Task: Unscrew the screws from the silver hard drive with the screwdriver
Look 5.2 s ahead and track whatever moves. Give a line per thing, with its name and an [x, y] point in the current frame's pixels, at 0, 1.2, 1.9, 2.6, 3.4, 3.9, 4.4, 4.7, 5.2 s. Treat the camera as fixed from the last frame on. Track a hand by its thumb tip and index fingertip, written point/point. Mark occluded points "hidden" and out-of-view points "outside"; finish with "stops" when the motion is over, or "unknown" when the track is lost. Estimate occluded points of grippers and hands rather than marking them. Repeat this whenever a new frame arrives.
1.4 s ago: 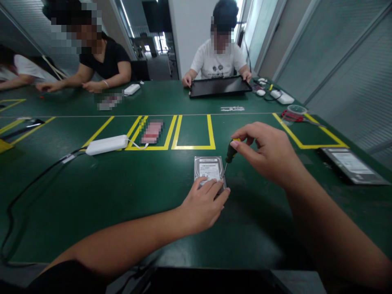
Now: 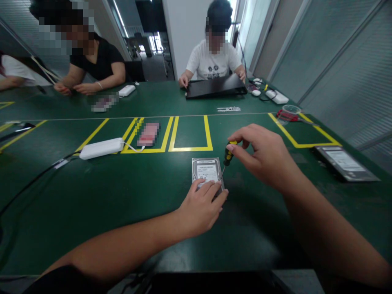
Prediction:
left hand: [221, 209]/[228, 192] [218, 197]/[225, 190] [219, 197]/[225, 191] [218, 200]/[226, 191] stops

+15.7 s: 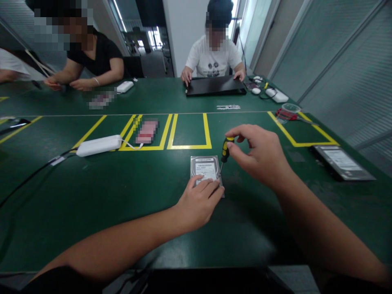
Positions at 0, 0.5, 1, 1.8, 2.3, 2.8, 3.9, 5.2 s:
left hand: [216, 200]/[224, 189] [216, 201]/[224, 189] [217, 201]/[225, 190] [217, 201]/[224, 190] [216, 202]/[224, 190] [218, 190]/[220, 188] [218, 177]/[219, 176] [218, 177]/[218, 175]

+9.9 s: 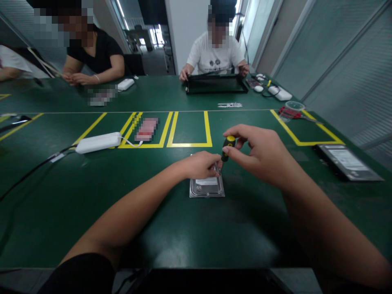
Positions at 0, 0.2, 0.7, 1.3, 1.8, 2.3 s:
black and yellow screwdriver: [225, 154] [226, 154] [226, 154] [227, 151] [245, 139] [248, 166]
left hand: [217, 175]/[219, 169] [218, 174]/[218, 169] [202, 184]/[202, 178] [200, 205]/[201, 178] [200, 214]/[205, 181] [200, 203]/[205, 179]
right hand: [227, 149]/[224, 138] [228, 149]/[223, 138] [231, 149]/[221, 137] [223, 157]/[225, 143] [236, 145]/[244, 137] [244, 167]/[238, 163]

